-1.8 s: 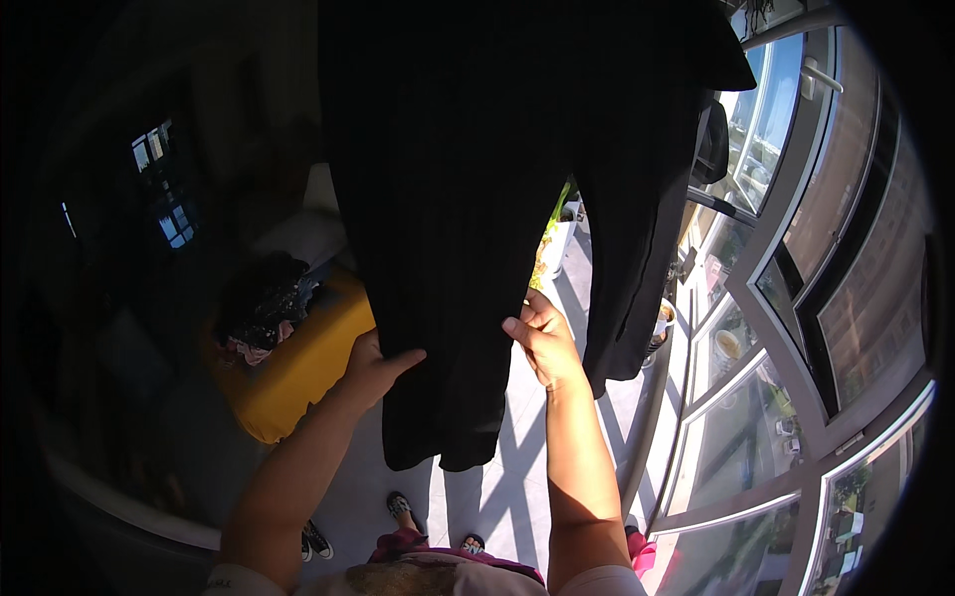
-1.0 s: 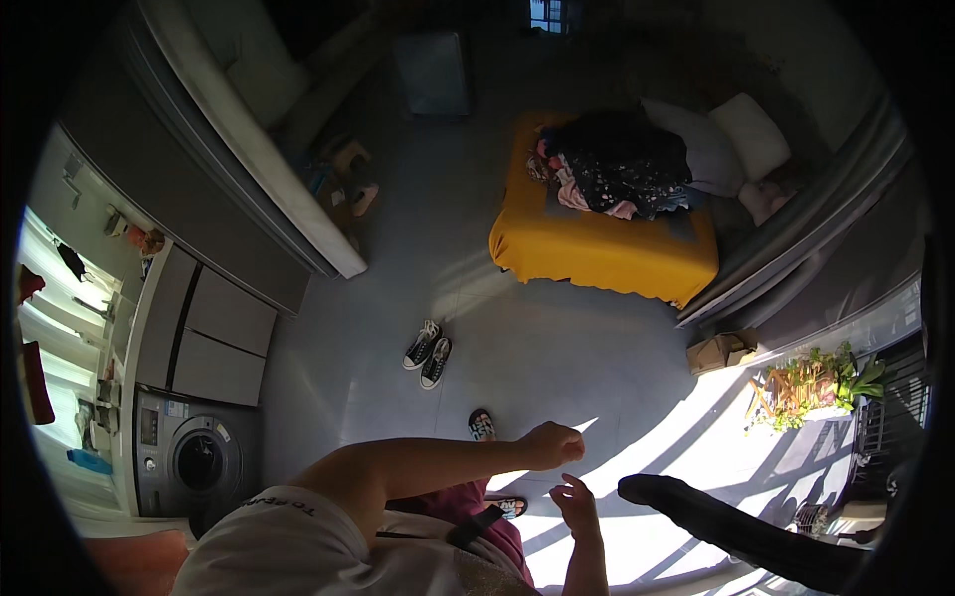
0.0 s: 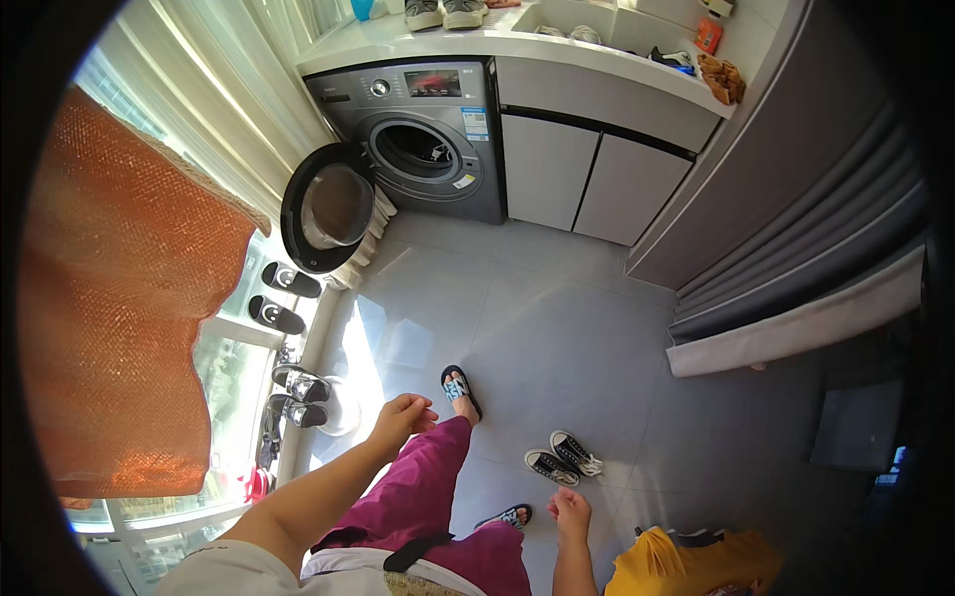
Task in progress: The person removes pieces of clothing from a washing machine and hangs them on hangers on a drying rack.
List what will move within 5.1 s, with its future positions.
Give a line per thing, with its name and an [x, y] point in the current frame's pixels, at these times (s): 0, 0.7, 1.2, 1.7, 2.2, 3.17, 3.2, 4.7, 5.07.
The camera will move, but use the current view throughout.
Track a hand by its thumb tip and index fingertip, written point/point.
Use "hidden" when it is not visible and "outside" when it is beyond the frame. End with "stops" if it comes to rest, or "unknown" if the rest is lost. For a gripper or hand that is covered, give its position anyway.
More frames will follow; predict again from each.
dark brown-black trousers: hidden hidden [418, 147] [439, 133] [410, 178] [396, 183] [397, 181] [373, 171] [352, 147]
left hand: [422, 401]/[430, 405] [393, 240]/[398, 246] [412, 217]/[415, 219] [409, 208]/[411, 208] [407, 185]/[413, 177] [381, 196]/[386, 187] [386, 198]/[391, 188] [354, 190]/[355, 189] [347, 200]/[352, 205]
right hand: [557, 491]/[557, 490] [454, 239]/[457, 238] [409, 176]/[414, 175] [421, 129]/[426, 128] [436, 190]/[423, 192] [436, 134]/[425, 140] [426, 133]/[414, 138] [383, 173]/[388, 189] [367, 127]/[361, 143]

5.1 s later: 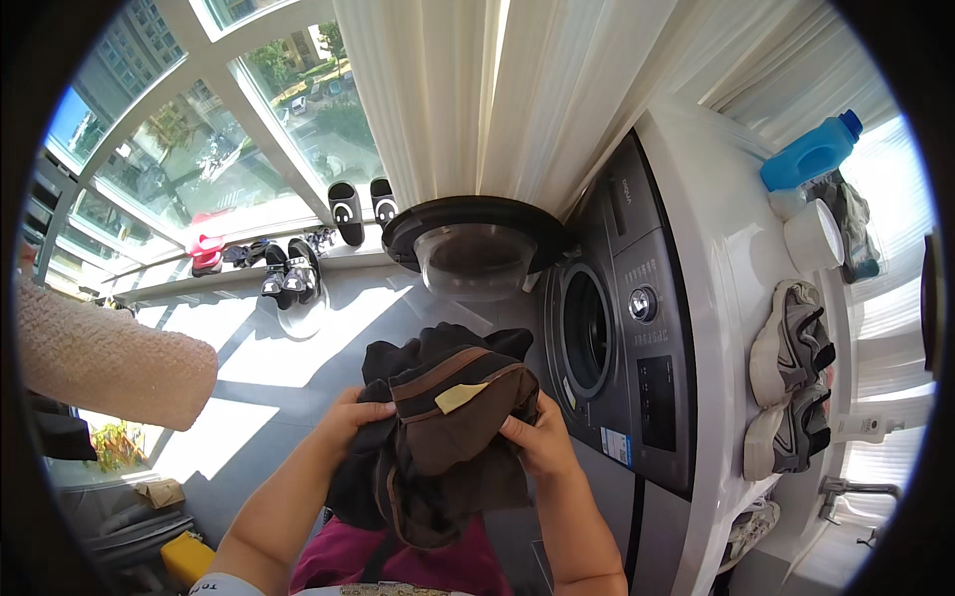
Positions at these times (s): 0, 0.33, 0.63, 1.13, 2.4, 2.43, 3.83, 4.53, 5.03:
dark brown-black trousers: [440, 432] [389, 528] outside hidden hidden hidden hidden hidden hidden
left hand: [391, 408]/[401, 398] [277, 466]/[303, 452] [147, 510]/[166, 510] outside/[131, 549] unknown
right hand: [504, 416]/[497, 378] [581, 455]/[559, 406] outside/[327, 584] unknown

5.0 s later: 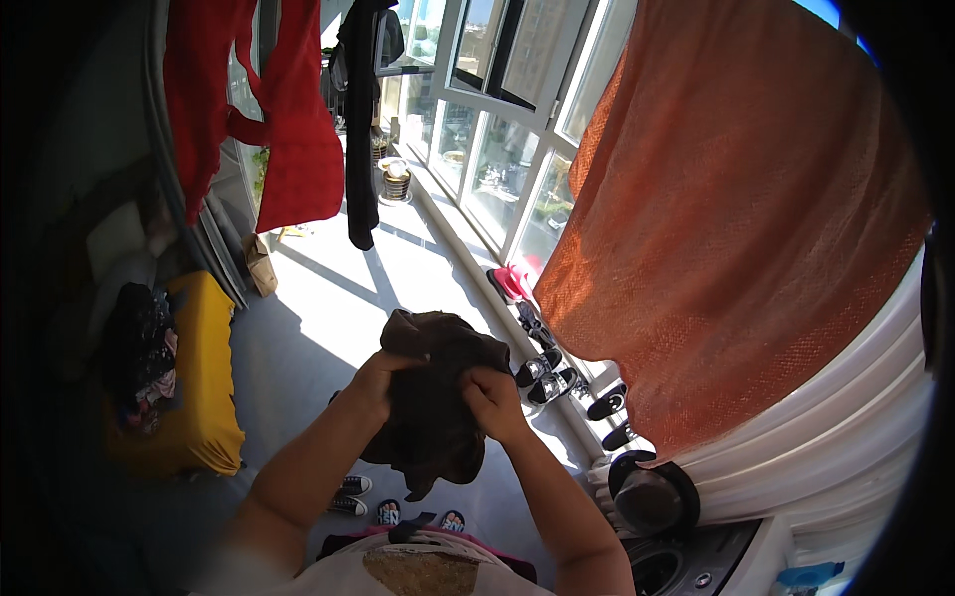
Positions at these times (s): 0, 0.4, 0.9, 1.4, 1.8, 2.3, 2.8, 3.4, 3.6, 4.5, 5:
dark brown-black trousers: [433, 402] [434, 405] [430, 394] [480, 358] [429, 354] [430, 358] [441, 400] [447, 346] [452, 378] [447, 378] [432, 390]
left hand: [426, 362]/[446, 335] [435, 371]/[451, 347] [429, 342]/[441, 332] [374, 315]/[396, 321] [437, 331]/[441, 296] [424, 321]/[427, 303] [465, 364]/[468, 335] [293, 246]/[304, 253] [398, 276]/[393, 280] [416, 309]/[427, 301] [445, 338]/[440, 313]
right hand: [461, 394]/[455, 387] [449, 353]/[440, 338] [400, 368]/[403, 339] [618, 316]/[623, 276] [475, 381]/[479, 345] [448, 369]/[460, 364] [468, 378]/[469, 351] [670, 361]/[658, 358] [587, 350]/[592, 355] [497, 371]/[519, 320] [486, 373]/[482, 343]

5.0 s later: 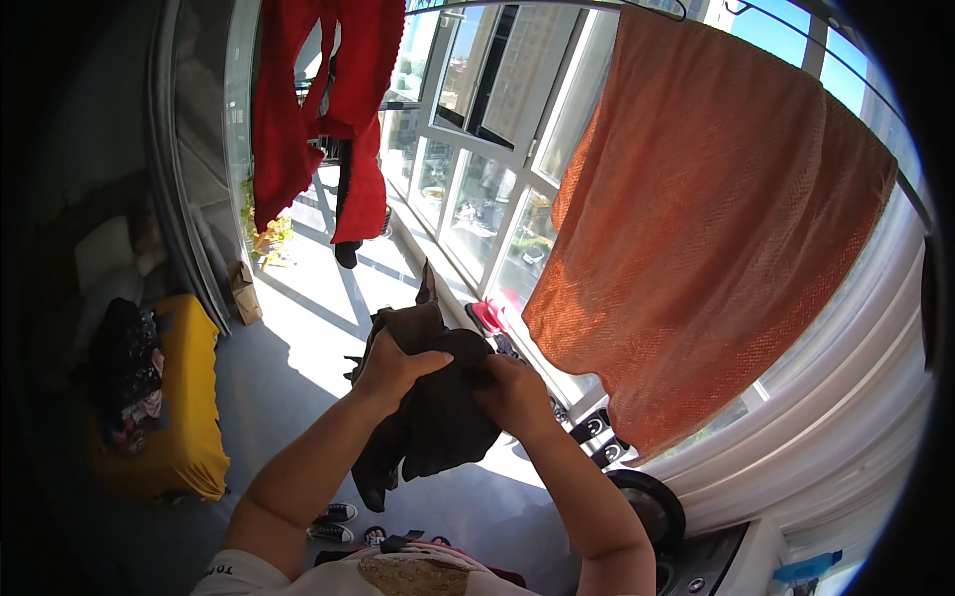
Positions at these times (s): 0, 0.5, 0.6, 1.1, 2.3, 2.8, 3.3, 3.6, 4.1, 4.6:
dark brown-black trousers: [436, 402] [438, 390] [442, 379] [444, 407] [472, 377] [487, 370] [446, 392] [453, 381] [454, 406] [498, 375]
left hand: [450, 354]/[445, 333] [448, 370]/[441, 333] [430, 359]/[433, 323] [441, 346]/[446, 324] [344, 317]/[332, 282] [344, 287]/[339, 277] [335, 267]/[331, 251] [445, 321]/[442, 296] [457, 333]/[452, 311] [499, 404]/[487, 338]
right hand: [482, 389]/[479, 362] [473, 378]/[476, 327] [497, 371]/[494, 326] [473, 381]/[484, 369] [650, 370]/[642, 363] [642, 354]/[634, 340] [661, 365]/[657, 381] [543, 337]/[550, 357] [480, 399]/[469, 378] [558, 304]/[541, 322]

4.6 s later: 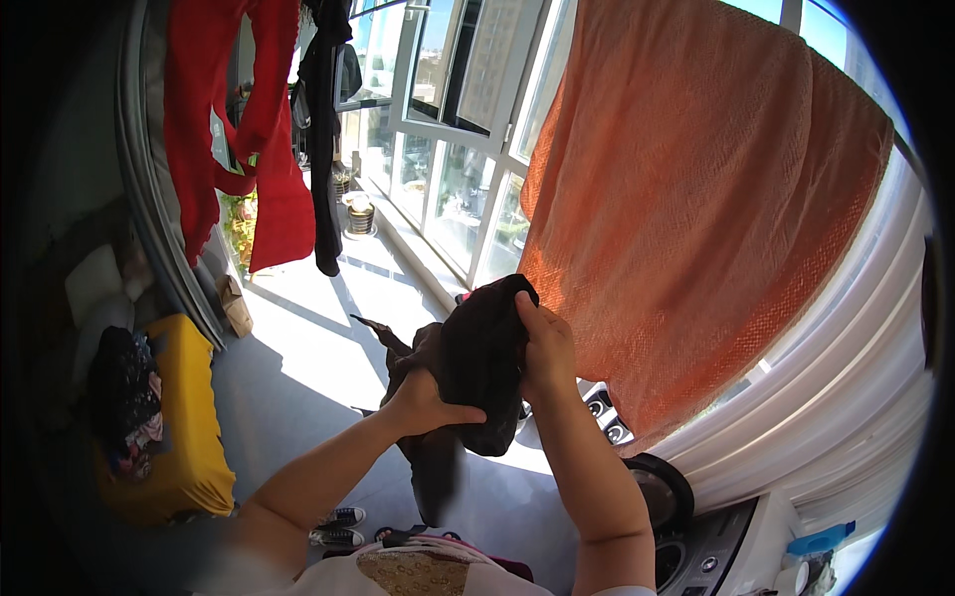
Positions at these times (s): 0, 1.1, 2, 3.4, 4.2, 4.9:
dark brown-black trousers: [470, 372] [417, 393] [442, 272] [364, 325] [434, 365] [404, 428]
left hand: [475, 402]/[457, 334] [408, 320]/[409, 313] [367, 132]/[441, 130] [323, 194]/[364, 213] [412, 413]/[407, 388] [398, 379]/[404, 348]
right hand: [526, 294]/[510, 314] [450, 389]/[452, 361] [420, 435]/[441, 418] [408, 377]/[435, 321] [485, 293]/[459, 293] [418, 421]/[433, 371]

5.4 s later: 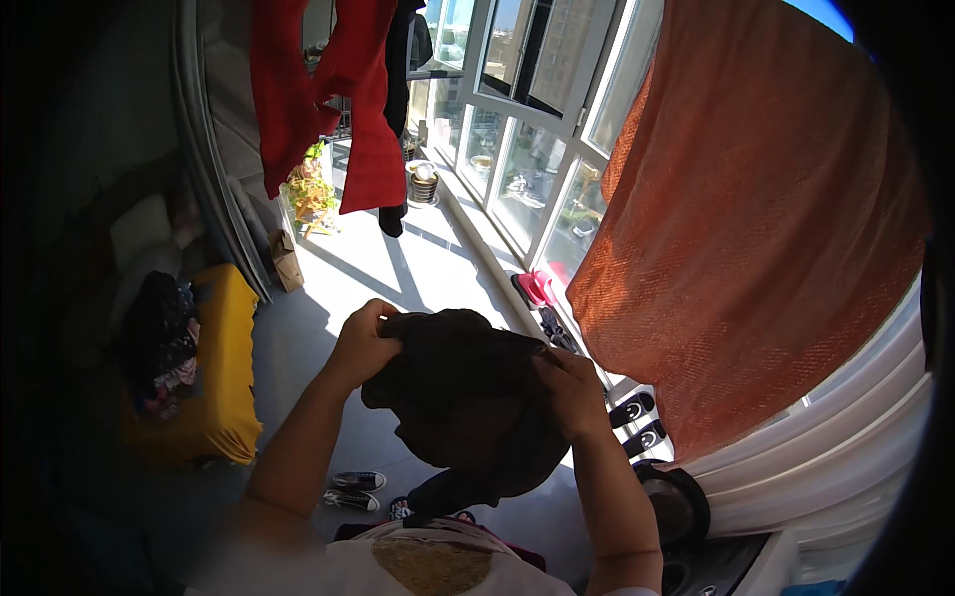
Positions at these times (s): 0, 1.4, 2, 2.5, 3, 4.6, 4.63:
dark brown-black trousers: [470, 402] [432, 412] [448, 417] [444, 429] [479, 425] [490, 397] [486, 397]
left hand: [398, 344]/[395, 304] [434, 333]/[424, 320] [421, 331]/[414, 327] [433, 344]/[444, 346] [461, 356]/[454, 325] [461, 373]/[457, 351] [463, 374]/[458, 353]
right hand: [537, 357]/[526, 361] [444, 418]/[435, 412] [488, 426]/[506, 429] [470, 404]/[475, 406] [489, 316]/[484, 334] [577, 348]/[576, 340] [583, 348]/[588, 336]

